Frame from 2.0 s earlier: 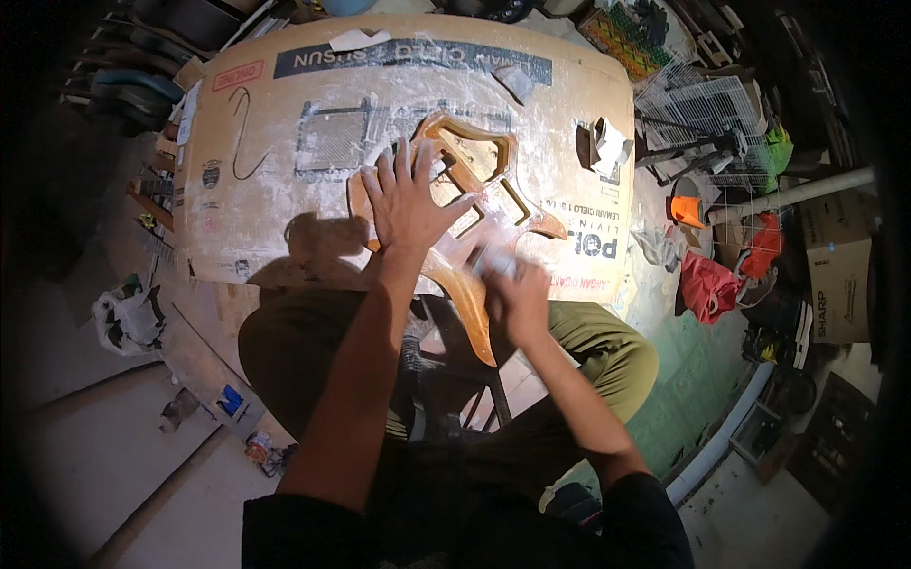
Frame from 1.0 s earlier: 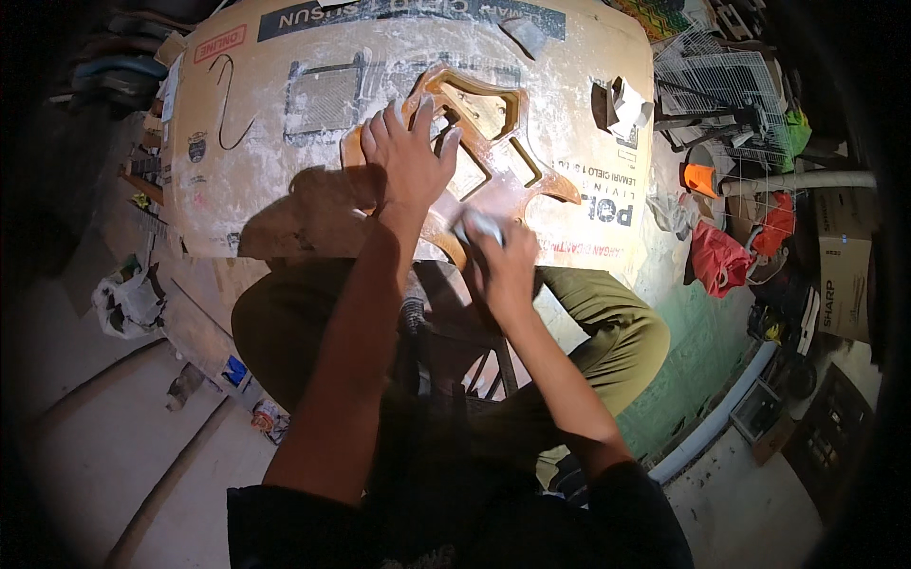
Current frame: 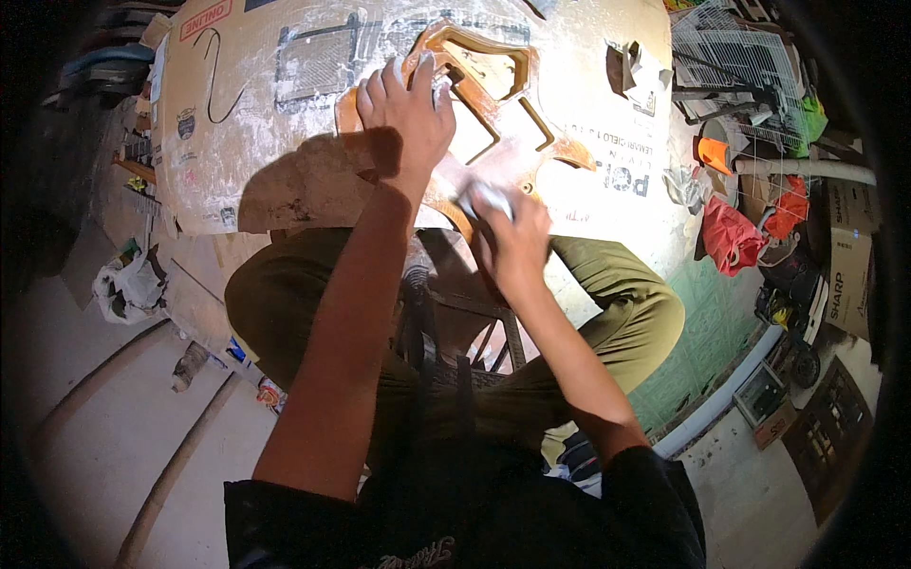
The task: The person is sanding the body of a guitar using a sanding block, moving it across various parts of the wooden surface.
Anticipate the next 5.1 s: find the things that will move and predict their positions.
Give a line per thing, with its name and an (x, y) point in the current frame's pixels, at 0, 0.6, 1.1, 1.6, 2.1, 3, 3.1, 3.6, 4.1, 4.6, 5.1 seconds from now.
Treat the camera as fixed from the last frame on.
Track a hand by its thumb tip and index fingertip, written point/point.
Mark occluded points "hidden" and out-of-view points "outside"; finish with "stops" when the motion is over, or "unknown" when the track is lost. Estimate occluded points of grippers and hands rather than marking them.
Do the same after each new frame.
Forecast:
sanding block wrapped in sandpaper: (488, 199) (504, 241) (484, 157) (505, 119) (501, 115) (511, 107) (515, 156) (524, 200) (532, 202) (535, 227) (528, 188)
right hand: (485, 229)/(475, 202) (484, 237)/(479, 211) (483, 198)/(477, 172) (492, 164)/(493, 138) (496, 158)/(494, 132) (506, 155)/(506, 126) (513, 184)/(510, 155) (517, 206)/(513, 180) (520, 213)/(517, 189) (522, 232)/(520, 205) (521, 206)/(520, 180)

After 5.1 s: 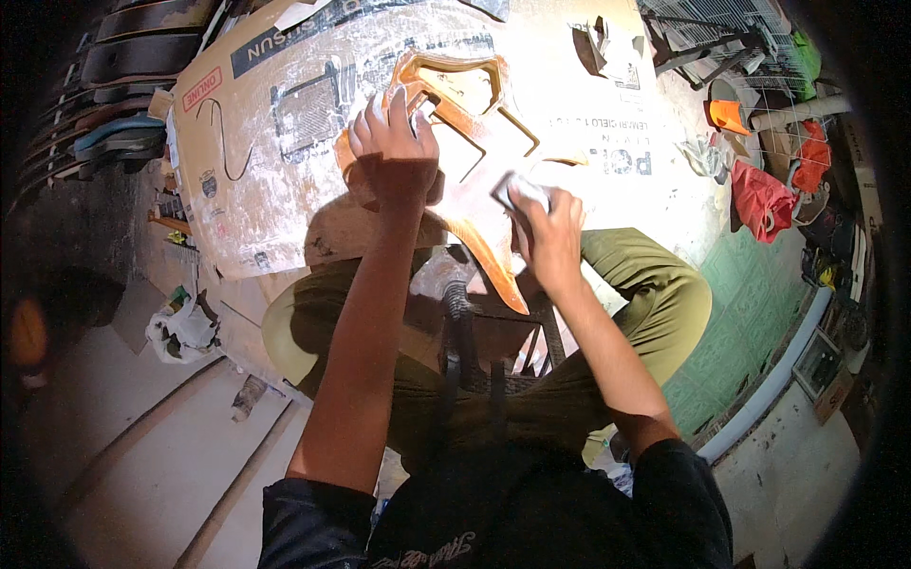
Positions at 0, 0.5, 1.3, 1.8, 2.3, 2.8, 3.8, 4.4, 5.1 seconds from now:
sanding block wrapped in sandpaper: (524, 192) (516, 174) (503, 208) (502, 178) (500, 172) (494, 206) (511, 245) (489, 129) (583, 254)
left hand: (417, 120)/(399, 91) (414, 115)/(397, 89) (419, 116)/(400, 90) (423, 117)/(402, 87) (417, 116)/(394, 89) (415, 116)/(394, 90) (418, 114)/(398, 88) (416, 117)/(396, 91) (537, 272)/(537, 220)
right hand: (522, 211)/(513, 187) (517, 216)/(508, 190) (508, 233)/(492, 212) (515, 229)/(501, 205) (516, 236)/(503, 211) (500, 237)/(488, 215) (497, 243)/(482, 223) (499, 175)/(488, 149) (576, 262)/(592, 240)

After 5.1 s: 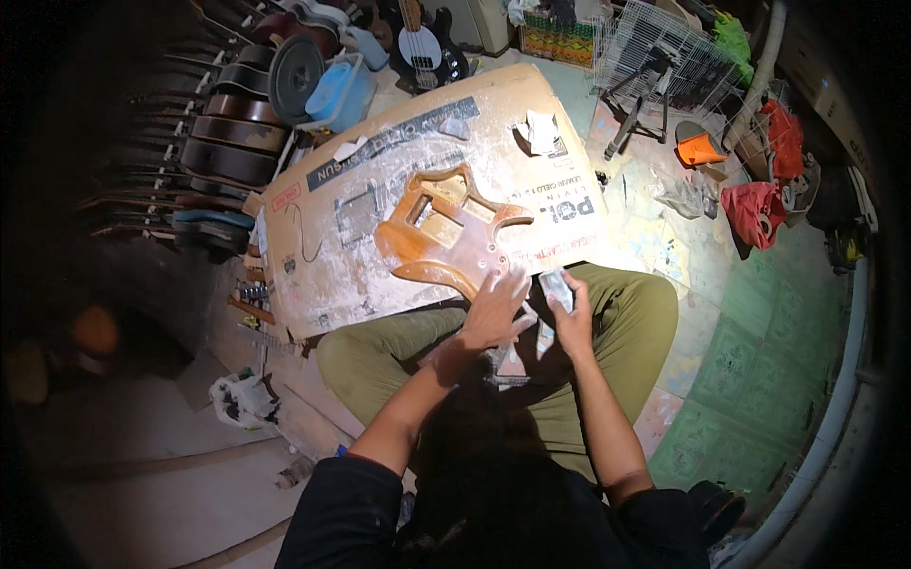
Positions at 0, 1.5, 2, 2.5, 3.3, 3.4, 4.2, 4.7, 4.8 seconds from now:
sanding block wrapped in sandpaper: (557, 290) (545, 288) (548, 287) (537, 311) (563, 351) (563, 355) (559, 345) (554, 349) (541, 345)
left hand: (526, 314)/(517, 274) (497, 277)/(476, 236) (504, 276)/(485, 243) (516, 296)/(519, 282) (520, 367)/(518, 350) (521, 371)/(522, 352) (521, 361)/(522, 345) (513, 353)/(507, 335) (510, 355)/(506, 336)
right hand: (552, 297)/(562, 278) (538, 295)/(547, 278) (542, 294)/(552, 276) (555, 304)/(529, 284) (574, 329)/(521, 356) (575, 330)/(523, 360) (573, 319)/(516, 345) (566, 322)/(516, 347) (547, 309)/(507, 330)

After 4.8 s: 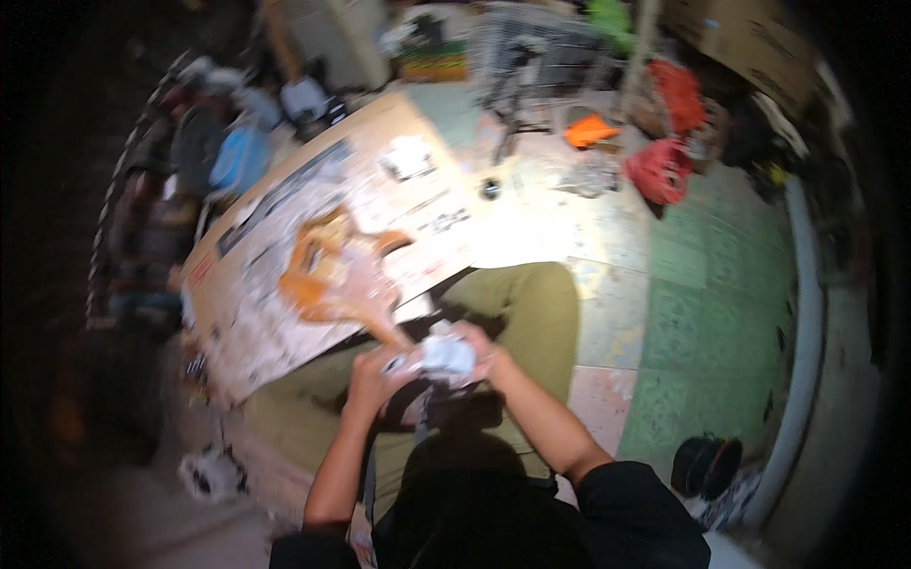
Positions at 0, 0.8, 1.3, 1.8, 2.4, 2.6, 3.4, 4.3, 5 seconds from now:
left hand: (415, 372)/(406, 355) (404, 367)/(392, 353) (406, 370)/(384, 367) (405, 366)/(387, 364) (403, 366)/(388, 365) (401, 365)/(387, 364) (406, 367)/(388, 365) (401, 355)/(393, 352) (405, 369)/(404, 364)
right hand: (443, 320)/(410, 349) (430, 336)/(413, 364) (428, 336)/(416, 365) (427, 337)/(416, 369) (427, 335)/(416, 367) (427, 336)/(414, 369) (432, 330)/(412, 356) (441, 346)/(405, 354) (439, 344)/(412, 361)

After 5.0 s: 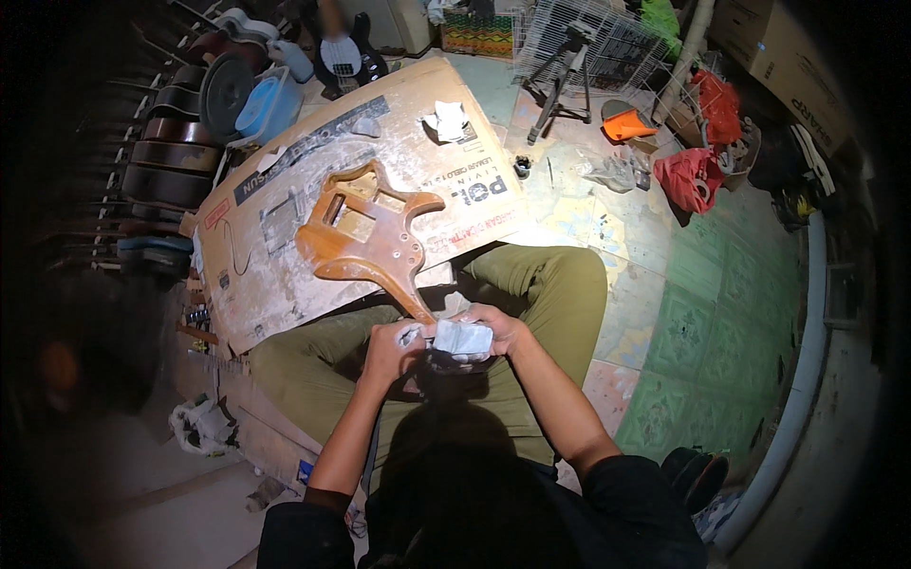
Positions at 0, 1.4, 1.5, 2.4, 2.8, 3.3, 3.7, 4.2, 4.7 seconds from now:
left hand: (422, 337)/(421, 331) (417, 344)/(418, 336) (417, 346)/(418, 338) (416, 340)/(417, 334) (415, 343)/(417, 336) (418, 344)/(411, 333) (430, 358)/(424, 352) (430, 358)/(418, 366) (431, 361)/(422, 366)
right hand: (460, 315)/(428, 329) (446, 318)/(431, 335) (445, 319)/(430, 335) (444, 320)/(430, 337) (445, 323)/(426, 339) (464, 306)/(428, 331) (452, 318)/(424, 340) (455, 324)/(425, 352) (457, 324)/(428, 353)

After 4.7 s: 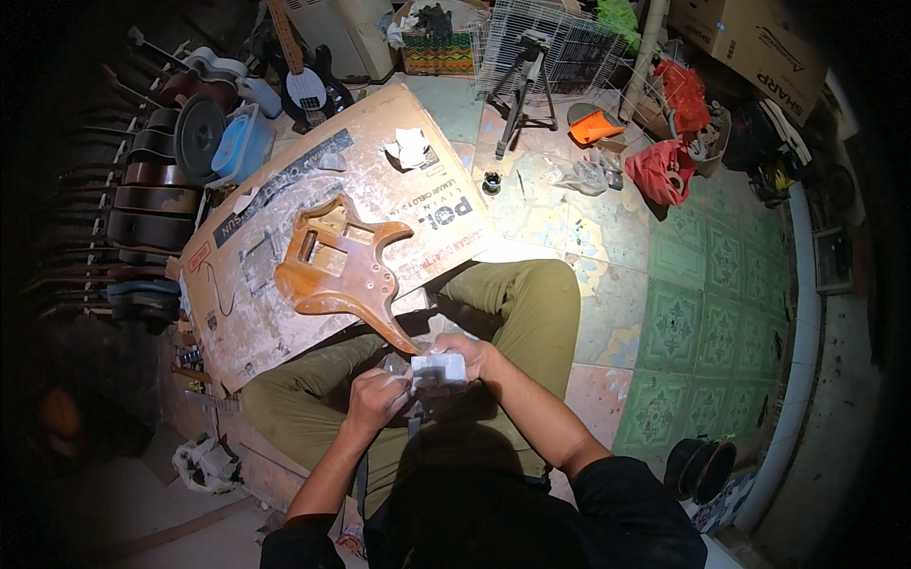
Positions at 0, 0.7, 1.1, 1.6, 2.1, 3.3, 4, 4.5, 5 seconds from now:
sanding block wrapped in sandpaper: (438, 370) (443, 359) (450, 339) (449, 341) (445, 343) (445, 343) (445, 342) (422, 329) (410, 334)
left hand: (411, 386)/(403, 391) (400, 384)/(399, 379) (410, 358)/(392, 349) (394, 365)/(389, 348) (398, 370)/(392, 354) (396, 365)/(389, 350) (394, 363)/(388, 352) (414, 346)/(395, 328) (399, 341)/(382, 330)
right hand: (435, 348)/(410, 378) (434, 333)/(405, 359) (457, 312)/(405, 350) (451, 313)/(406, 345) (449, 315)/(406, 351) (445, 314)/(410, 344) (446, 312)/(405, 347) (428, 308)/(411, 320) (415, 316)/(403, 323)

